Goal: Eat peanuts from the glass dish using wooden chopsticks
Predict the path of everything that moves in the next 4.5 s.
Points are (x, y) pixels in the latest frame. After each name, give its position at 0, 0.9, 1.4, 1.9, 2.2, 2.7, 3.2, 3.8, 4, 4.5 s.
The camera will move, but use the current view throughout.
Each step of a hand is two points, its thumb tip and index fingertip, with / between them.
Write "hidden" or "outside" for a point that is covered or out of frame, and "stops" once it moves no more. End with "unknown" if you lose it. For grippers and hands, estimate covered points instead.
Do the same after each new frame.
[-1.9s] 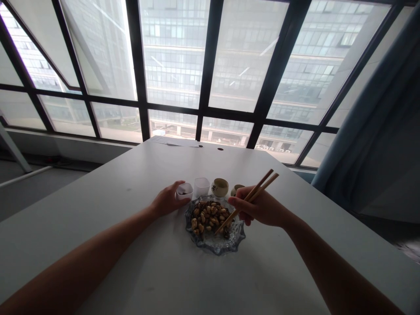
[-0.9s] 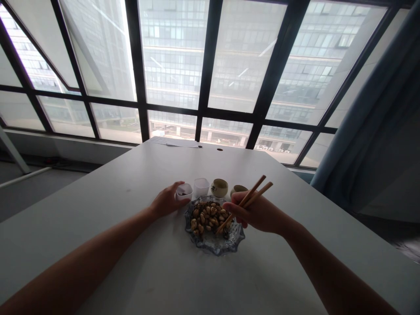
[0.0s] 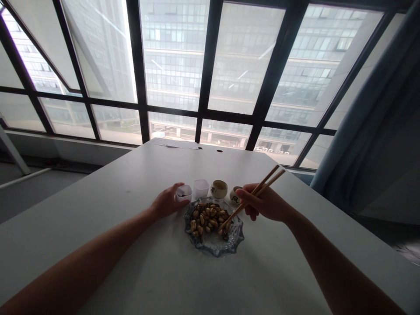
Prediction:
pair of wooden chopsticks: (252, 198) (248, 213) (247, 214) (257, 198) (268, 189) (267, 186) (266, 187) (257, 189) (258, 188) (266, 182)
left hand: (188, 201)/(184, 185) (188, 201)/(185, 185) (188, 202)/(185, 184) (188, 202)/(184, 184) (188, 202)/(185, 184) (187, 201)/(184, 184) (187, 199)/(183, 183) (203, 191)/(198, 173) (203, 193)/(203, 176) (201, 193)/(208, 175)
right hand: (235, 192)/(244, 206) (225, 216)/(242, 227) (222, 219)/(243, 229) (237, 197)/(247, 210) (255, 180)/(257, 193) (261, 173)/(260, 185) (261, 175)/(258, 187) (251, 177)/(251, 190) (251, 176)/(251, 190) (259, 169)/(253, 181)

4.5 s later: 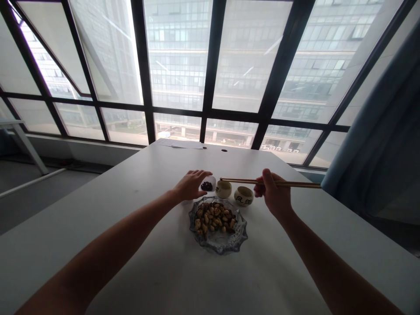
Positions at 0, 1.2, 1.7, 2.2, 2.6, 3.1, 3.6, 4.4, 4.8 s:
pair of wooden chopsticks: (270, 183) (251, 193) (256, 192) (272, 181) (272, 181) (272, 189) (277, 183) (214, 184) (248, 202)
left hand: (206, 193)/(213, 176) (195, 187)/(192, 180) (187, 189)/(185, 183) (191, 194)/(185, 182) (191, 196)/(185, 182) stops
right hand: (263, 169)/(258, 182) (233, 187)/(237, 200) (239, 183)/(240, 196) (264, 170)/(260, 182) (262, 170)/(258, 183) (249, 186)/(254, 199) (257, 174)/(256, 186) (200, 179)/(206, 190) (232, 194)/(239, 207)

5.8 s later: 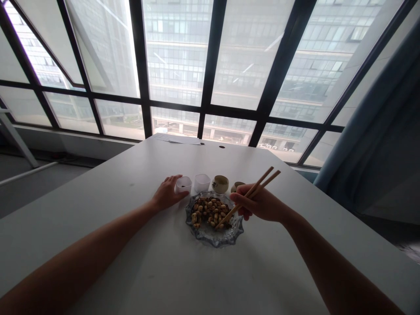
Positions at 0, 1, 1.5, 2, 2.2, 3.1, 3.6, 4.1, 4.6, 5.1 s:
pair of wooden chopsticks: (247, 199) (243, 201) (255, 188) (264, 178) (270, 180) (273, 180) (270, 179) (266, 192) (252, 189) (250, 194)
left hand: (187, 192)/(182, 177) (187, 192)/(182, 176) (187, 192)/(183, 176) (187, 192)/(183, 176) (187, 193)/(183, 176) (184, 191)/(178, 174) (206, 183)/(203, 168) (205, 185)/(211, 166) (207, 186)/(210, 168) (200, 180)/(197, 170)
right hand: (229, 197)/(238, 208) (223, 205)/(234, 212) (238, 185)/(244, 197) (260, 165)/(257, 178) (253, 172)/(255, 184) (252, 173)/(256, 186) (252, 173)/(255, 186) (246, 180)/(246, 188) (242, 180)/(237, 188) (235, 187)/(240, 203)

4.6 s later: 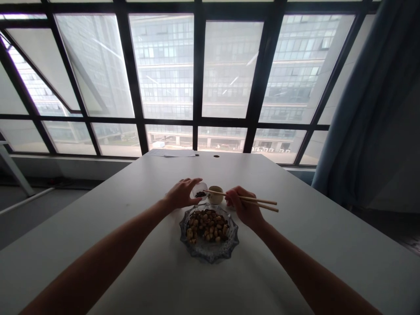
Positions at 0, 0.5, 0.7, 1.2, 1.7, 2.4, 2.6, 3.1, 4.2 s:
pair of wooden chopsticks: (241, 199) (239, 204) (240, 199) (239, 205) (236, 207) (234, 209) (242, 201) (253, 192) (261, 189)
left hand: (201, 198)/(203, 180) (194, 194)/(190, 183) (183, 194)/(179, 188) (180, 202)/(175, 189) stops
right hand: (230, 190)/(228, 199) (223, 198)/(232, 213) (224, 192)/(229, 207) (219, 202)/(226, 214) (217, 204)/(225, 217) (215, 208)/(225, 220) (222, 198)/(231, 212) (236, 182)/(240, 197) (239, 181)/(243, 193)

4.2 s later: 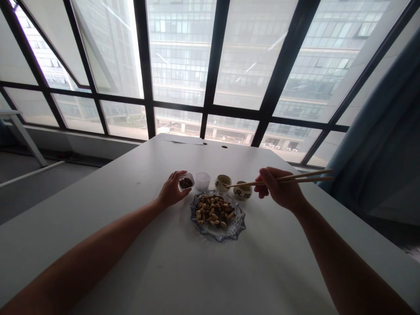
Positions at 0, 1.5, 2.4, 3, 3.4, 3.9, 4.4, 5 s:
pair of wooden chopsticks: (280, 180) (251, 190) (256, 193) (251, 199) (264, 183) (265, 182) (277, 190) (282, 183)
right hand: (258, 170)/(258, 183) (239, 181)/(239, 192) (238, 188)/(243, 201) (232, 195)/(239, 208) (257, 170)/(253, 183) (260, 168)/(256, 181) (253, 183)/(256, 194) (262, 172)/(260, 183)

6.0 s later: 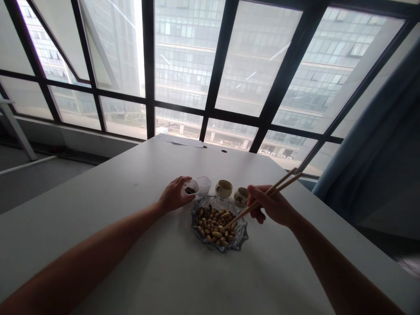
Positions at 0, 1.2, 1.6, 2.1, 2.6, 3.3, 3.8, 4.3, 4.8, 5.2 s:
pair of wooden chopsticks: (262, 199) (267, 209) (274, 192) (277, 190) (279, 197) (294, 190) (300, 189) stops
beige patterned ceramic cup: (242, 197) (242, 197) (242, 197) (242, 197) (242, 197) (242, 197) (242, 197) (242, 197) (245, 197) (249, 202)
peanut in shell: hidden hidden (226, 195) (227, 191) (231, 193) (243, 184) (250, 182) (251, 184) (260, 194) hidden
left hand: (193, 195)/(192, 180) (192, 194)/(189, 180) (192, 194)/(189, 180) (190, 191)/(185, 175) (209, 188)/(208, 171) (215, 192)/(212, 171) (225, 197)/(228, 183) (225, 199)/(232, 183) (247, 207)/(244, 190) (246, 213)/(251, 194)
right hand: (246, 187)/(247, 206) (247, 206)/(252, 219) (270, 176)/(264, 190) (271, 173)/(266, 189) (264, 185)/(259, 198) (282, 176)/(272, 188) (288, 174)/(277, 187) (287, 174)/(277, 187) (287, 175)/(282, 190) (282, 177)/(282, 193)

